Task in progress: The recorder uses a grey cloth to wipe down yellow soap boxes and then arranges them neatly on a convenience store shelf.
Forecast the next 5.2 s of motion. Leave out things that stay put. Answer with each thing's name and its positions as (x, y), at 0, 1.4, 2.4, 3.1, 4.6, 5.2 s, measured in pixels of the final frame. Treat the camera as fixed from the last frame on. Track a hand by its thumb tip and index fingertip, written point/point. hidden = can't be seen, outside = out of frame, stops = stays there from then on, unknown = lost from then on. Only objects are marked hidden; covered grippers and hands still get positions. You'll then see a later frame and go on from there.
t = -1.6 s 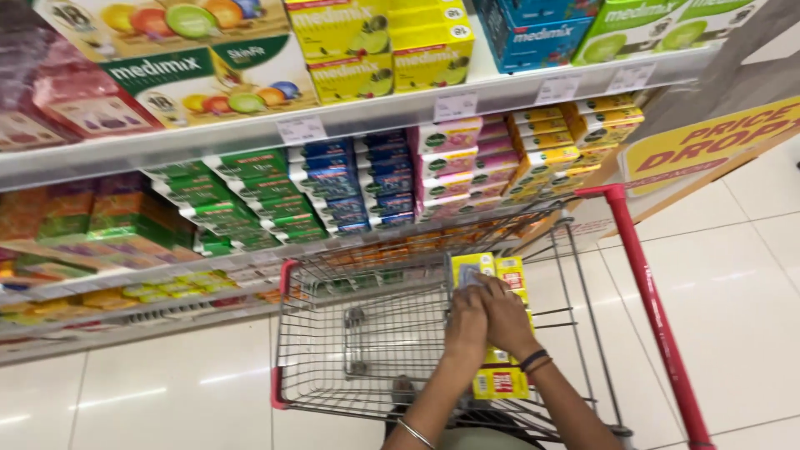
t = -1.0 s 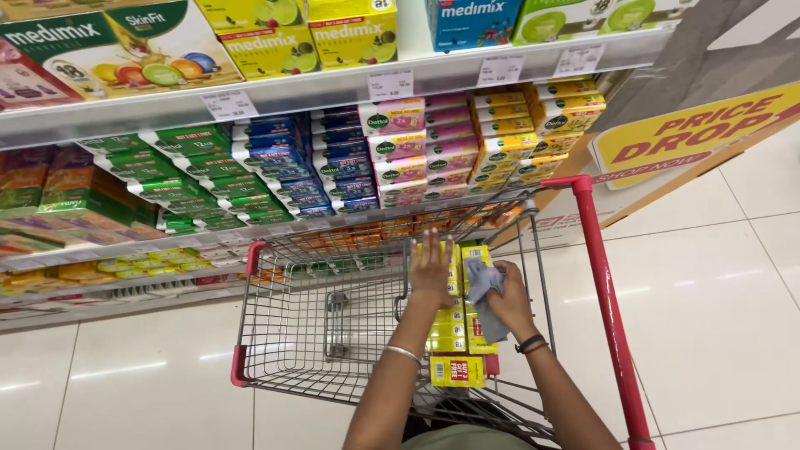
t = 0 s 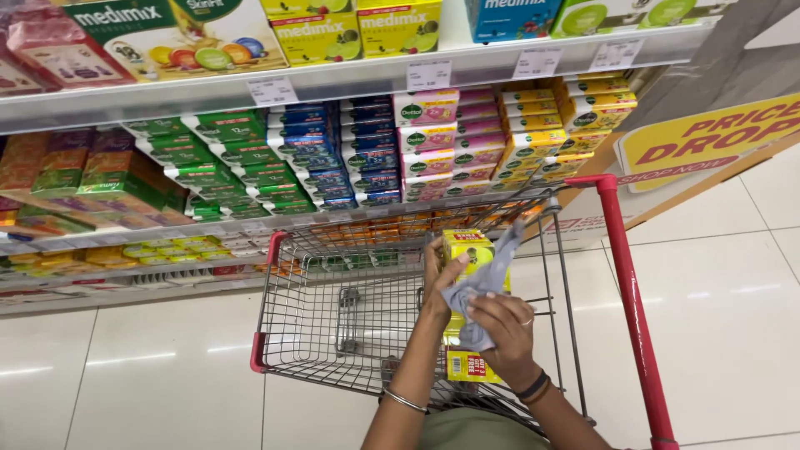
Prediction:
grey cloth: (481, 290) (494, 282) (506, 288) (483, 277) (513, 273) (523, 267)
yellow soap multipack: (468, 259) (444, 273) (459, 287) (454, 280) (453, 268) (461, 300)
left hand: (466, 262)/(449, 238) (412, 260)/(442, 252) (422, 270)/(452, 265) (453, 311)/(443, 268) (465, 298)/(433, 272) (464, 322)/(451, 281)
right hand: (469, 324)/(477, 305) (498, 285)/(492, 258) (512, 283)/(505, 260) (490, 284)/(490, 260) (522, 282)/(521, 254) (497, 279)/(491, 264)

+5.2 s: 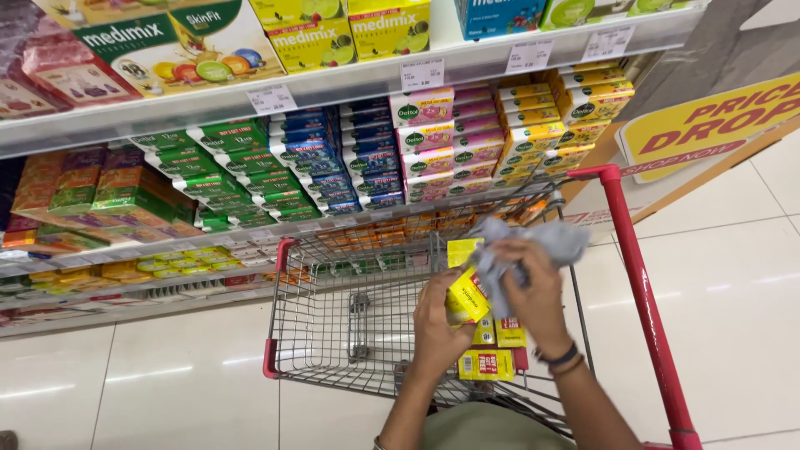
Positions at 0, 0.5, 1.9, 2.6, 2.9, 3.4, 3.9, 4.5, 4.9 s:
grey cloth: (525, 254) (499, 309) (449, 317) stops
yellow soap multipack: (469, 294) (453, 287) (486, 221) (466, 132) outside outside outside outside outside
left hand: (473, 315)/(458, 275) (447, 305)/(425, 264) (471, 277)/(417, 245) (444, 211)/(426, 149) (399, 75)/outside outside outside (342, 14)/outside (341, 8)/outside
right hand: (504, 271)/(497, 257) (503, 282)/(492, 263) (515, 257)/(515, 210) (507, 194)/(532, 114) (459, 47)/outside outside outside outside outside

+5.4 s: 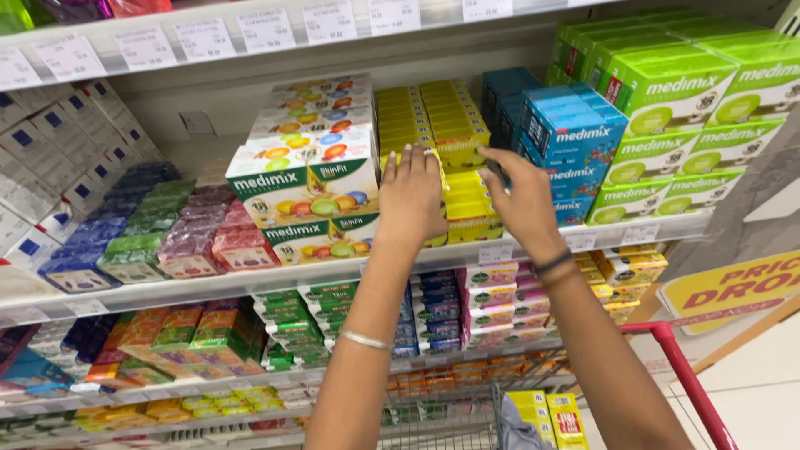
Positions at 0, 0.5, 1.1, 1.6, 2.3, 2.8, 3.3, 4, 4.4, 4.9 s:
grey cloth: (516, 425) (516, 425) outside outside (589, 438) (576, 442) (597, 449) outside outside outside
yellow soap multipack: outside outside outside outside outside outside outside (542, 434) outside outside
left hand: (437, 214)/(427, 155) (516, 429)/(499, 395) outside outside outside/(550, 442) outside/(510, 431) outside/(479, 426) outside/(524, 447) (480, 446)/(522, 438) outside
right hand: (485, 177)/(484, 155) (537, 414)/(525, 389) outside/(601, 449) outside/(611, 444) outside/(567, 438) outside/(554, 431) outside outside outside/(578, 435) outside

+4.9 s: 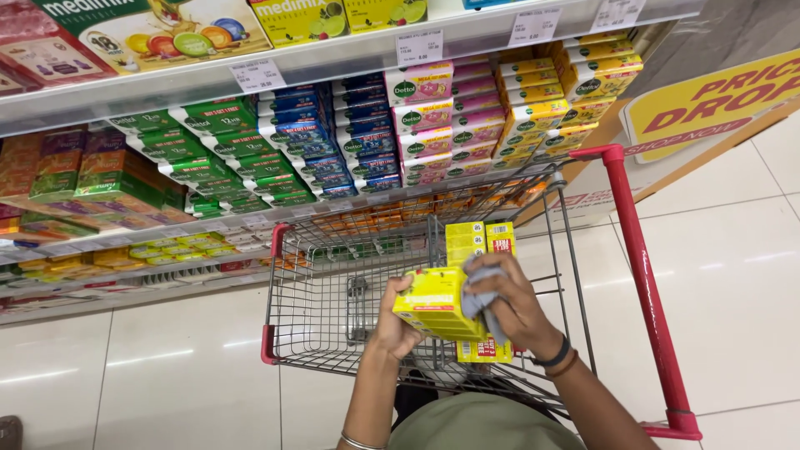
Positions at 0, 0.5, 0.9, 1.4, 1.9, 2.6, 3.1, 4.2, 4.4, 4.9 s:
grey cloth: (481, 297) (466, 304) (468, 289) (450, 276) (468, 273) (491, 296) (493, 299) (463, 279) (463, 277) (432, 247)
yellow soap multipack: (440, 304) (458, 327) (444, 289) (472, 309) (463, 310) (462, 290) (453, 282) (430, 288) (423, 282) (446, 239)
left hand: (401, 276)/(432, 274) (460, 313)/(423, 254) (457, 294)/(412, 251) (489, 353)/(444, 255) (462, 351)/(443, 259) (460, 307)/(432, 268) (460, 318)/(411, 258) (444, 318)/(396, 275) (440, 307)/(388, 271) (460, 273)/(407, 233)
right hand: (497, 302)/(469, 295) (479, 330)/(446, 268) (472, 298)/(466, 265) (478, 283)/(466, 262) (491, 265)/(470, 251) (530, 277)/(513, 256) (520, 273)/(497, 257) (468, 271)/(472, 253) (464, 282)/(462, 268) (481, 260)/(493, 213)

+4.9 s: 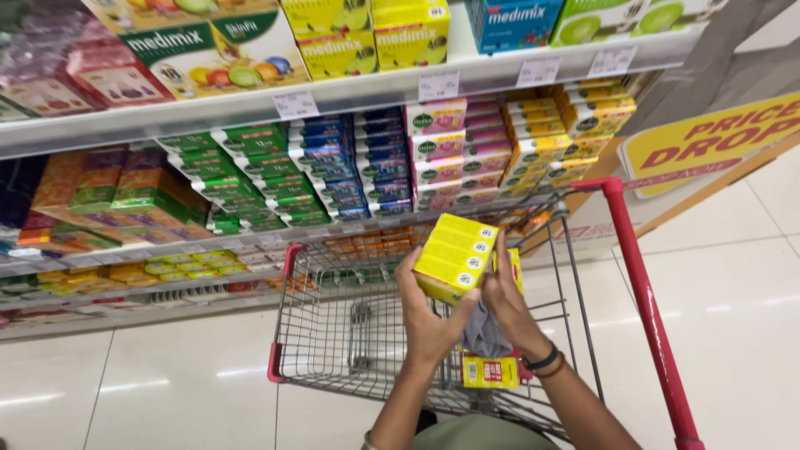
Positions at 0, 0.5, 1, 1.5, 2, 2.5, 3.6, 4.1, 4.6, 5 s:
grey cloth: (485, 330) (485, 330) (485, 330) (485, 330) (485, 330) (485, 330) (524, 306) (522, 321) (528, 275) (513, 290)
yellow soap multipack: (455, 257) (484, 126) outside outside outside (412, 49) stops
yellow soap multipack: hidden hidden hidden hidden hidden hidden (478, 320) (488, 318) (501, 309) (484, 329)
left hand: (469, 288)/(420, 250) (447, 183)/(441, 137) (402, 28)/outside (398, 13)/outside (401, 12)/outside (463, 210)/(456, 182) (475, 341)/(471, 315) (510, 340)/(476, 295) (498, 304)/(475, 281) (463, 301)/(485, 296)
right hand: (488, 279)/(499, 236) (498, 188)/(526, 102) (459, 26)/outside (428, 3)/outside (422, 14)/outside (489, 200)/(489, 179) (531, 326)/(539, 293) (532, 336)/(516, 310) (534, 302)/(523, 273) (504, 321)/(507, 291)

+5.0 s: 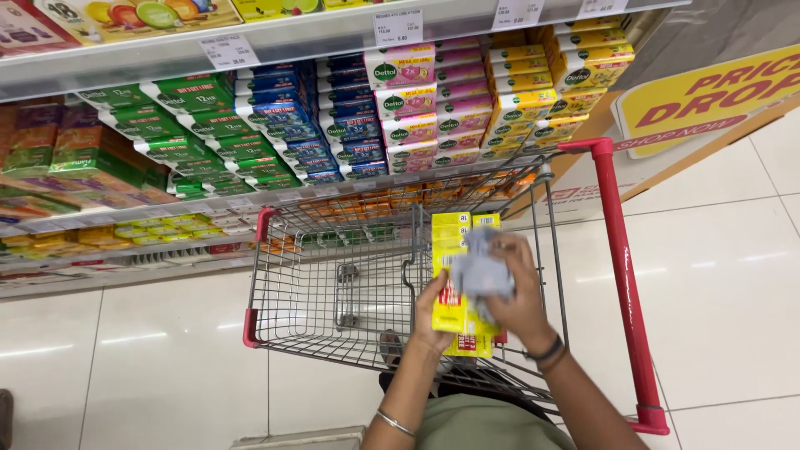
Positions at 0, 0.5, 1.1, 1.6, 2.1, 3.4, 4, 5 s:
grey cloth: (481, 269) (483, 292) (454, 271) (407, 226) (443, 215) (416, 276) (428, 298) (437, 264)
yellow soap multipack: (460, 300) (430, 278) (433, 257) (434, 265) (453, 260) (405, 261) (403, 273) (398, 255)
left hand: (439, 272)/(463, 266) (393, 258)/(419, 245) (410, 269)/(392, 261) (402, 253)/(421, 237) (418, 255)/(429, 245) (376, 258)/(412, 243) (382, 260)/(397, 244) (368, 256)/(389, 239)
right hand: (476, 296)/(481, 265) (481, 298)/(488, 280) (481, 272)/(499, 245) (451, 250)/(458, 218) (466, 245)/(479, 215) (438, 298)/(437, 277) (452, 308)/(450, 286) (436, 297)/(450, 271)

